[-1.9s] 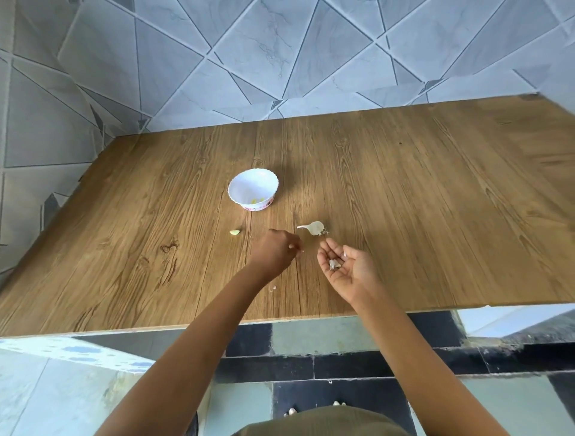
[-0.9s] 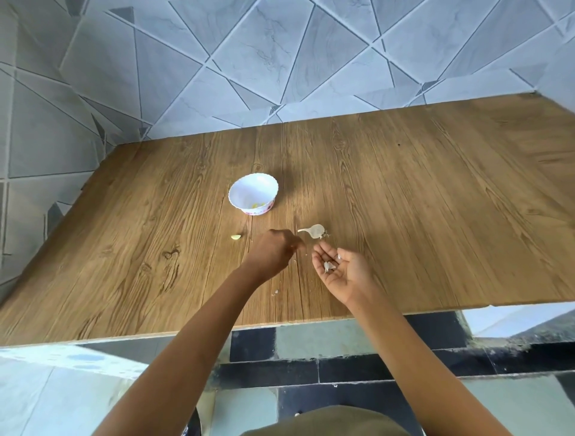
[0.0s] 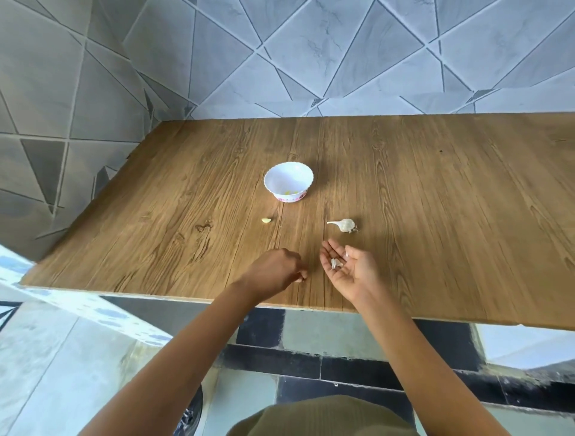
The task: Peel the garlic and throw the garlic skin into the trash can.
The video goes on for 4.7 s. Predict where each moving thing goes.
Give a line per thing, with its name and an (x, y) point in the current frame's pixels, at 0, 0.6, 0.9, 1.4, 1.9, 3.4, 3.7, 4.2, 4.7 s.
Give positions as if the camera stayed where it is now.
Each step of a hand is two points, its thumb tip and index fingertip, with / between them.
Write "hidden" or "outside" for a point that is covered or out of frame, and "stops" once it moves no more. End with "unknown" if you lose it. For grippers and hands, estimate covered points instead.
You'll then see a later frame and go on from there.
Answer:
bunch of papery garlic skins: (337, 263) (330, 266) (340, 265) (339, 265) (335, 269) (105, 378) (128, 387) (157, 389) hidden
left hand: (302, 276)/(304, 276) (326, 253)/(335, 254) (300, 249)/(306, 249) (298, 267)/(306, 267) (296, 252)/(304, 256) (52, 432)/(50, 419) (94, 424)/(91, 415) (144, 400)/(145, 390) (158, 391)/(158, 386)
right hand: (339, 247)/(325, 241) (334, 249)/(322, 244) (342, 249)/(329, 242) (341, 249)/(329, 242) (338, 252)/(324, 246) (101, 368)/(81, 377) (126, 383)/(113, 388) (163, 383)/(156, 395) (159, 375)/(160, 393)

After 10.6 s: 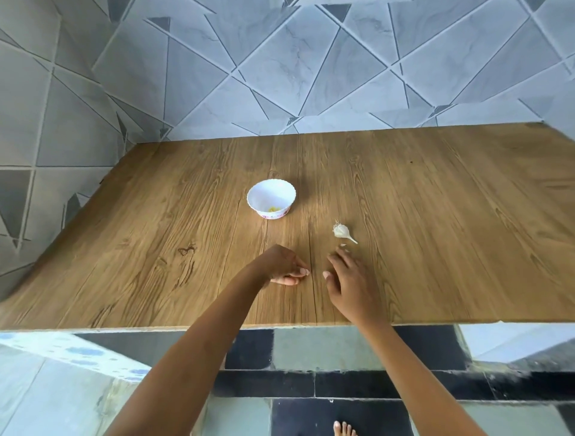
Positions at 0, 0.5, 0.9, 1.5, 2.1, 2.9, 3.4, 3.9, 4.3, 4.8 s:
small garlic clove: (303, 271) (307, 272) (313, 264) (309, 263) (307, 254) (311, 248) (308, 248) (297, 250) (303, 249) (306, 249)
left hand: (304, 273)/(306, 272) (305, 270)/(302, 272) (310, 265)/(312, 262) (306, 260)/(306, 263) (303, 254)/(305, 253) (309, 247)/(306, 244) (307, 253)/(305, 247) (295, 254)/(298, 248) stops
right hand: (329, 273)/(331, 258) (329, 271)/(331, 260) (315, 262)/(311, 263) (309, 263)/(310, 268) (312, 249)/(311, 254) (314, 243)/(311, 249) (314, 242)/(312, 247) (309, 252)/(313, 253) (309, 246)/(305, 246) (309, 250)/(305, 250)

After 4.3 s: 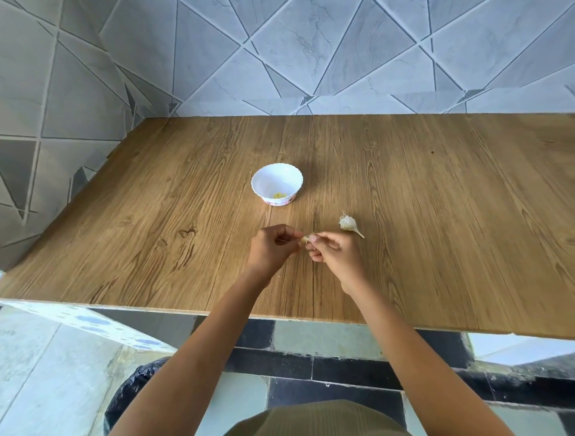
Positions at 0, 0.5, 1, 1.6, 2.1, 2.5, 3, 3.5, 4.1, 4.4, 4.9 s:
small garlic clove: (305, 240) (308, 241) (305, 241) (315, 244) (315, 241) (315, 241) (304, 239) (275, 227) (261, 223) (254, 221) (254, 221)
left hand: (299, 244)/(301, 238) (300, 247)/(305, 240) (299, 248)/(300, 237) (294, 243)/(299, 239) (302, 242)/(304, 234) (311, 247)/(314, 240) (303, 246)/(308, 235) (274, 232)/(273, 227) (250, 223)/(265, 215) (274, 246)/(290, 234) (338, 229)/(351, 215)
right hand: (311, 238)/(308, 237) (312, 242)/(307, 242) (315, 247)/(313, 242) (317, 246)/(316, 245) (318, 246)/(320, 242) (320, 244)/(319, 241) (324, 244)/(332, 249) (328, 263)/(332, 250) (327, 262)/(334, 249) (348, 274)/(356, 256) (383, 270)/(395, 251)

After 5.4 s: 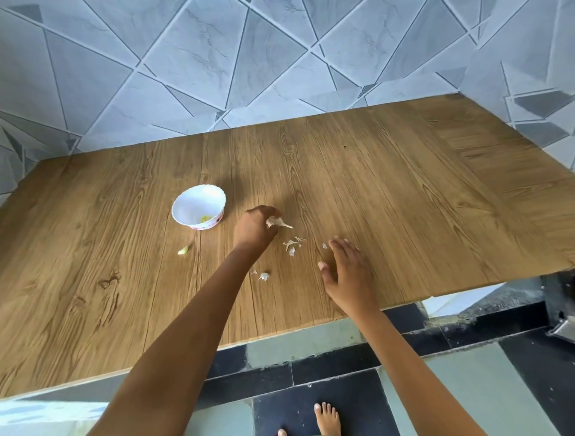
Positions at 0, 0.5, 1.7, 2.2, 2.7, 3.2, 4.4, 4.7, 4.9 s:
bunch of papery garlic skins: (292, 246) hidden (307, 266) (330, 268) (351, 268) (361, 272) (312, 267) stops
left hand: (275, 225)/(279, 215) (292, 245)/(317, 247) (300, 261)/(312, 260) (298, 244)/(311, 243) (291, 255)/(315, 259) (313, 240)/(340, 240) (251, 268)/(268, 260) (265, 273)/(281, 268) (269, 276)/(276, 279)
right hand: (323, 261)/(331, 240) (328, 261)/(340, 236) (310, 250)/(298, 248) (329, 250)/(321, 245) (353, 250)/(344, 243) (364, 253)/(354, 246) (313, 250)/(301, 245) stops

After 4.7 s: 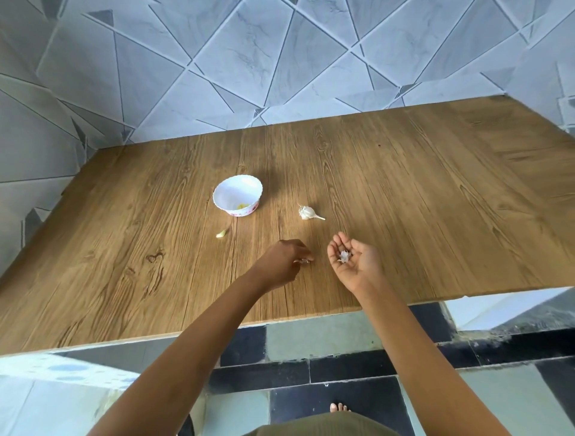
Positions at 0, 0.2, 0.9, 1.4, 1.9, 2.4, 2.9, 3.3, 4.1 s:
bunch of papery garlic skins: (344, 256) (341, 257) (329, 258) (335, 259) (333, 259) (326, 258) (325, 257) (334, 255) (347, 257)
left hand: (297, 260)/(312, 256) (301, 263)/(306, 266) (322, 246)/(332, 246) (289, 248)/(301, 249) (297, 253)/(296, 253) (322, 241)/(323, 240) (286, 257)/(292, 258) (301, 243)/(303, 243) (308, 240)/(310, 243)
right hand: (345, 240)/(335, 233) (341, 241)/(331, 234) (325, 243)/(321, 237) (333, 244)/(325, 236) (333, 245)/(324, 237) (325, 242)/(318, 236) (325, 243)/(312, 236) (335, 241)/(322, 234) (349, 242)/(335, 234)

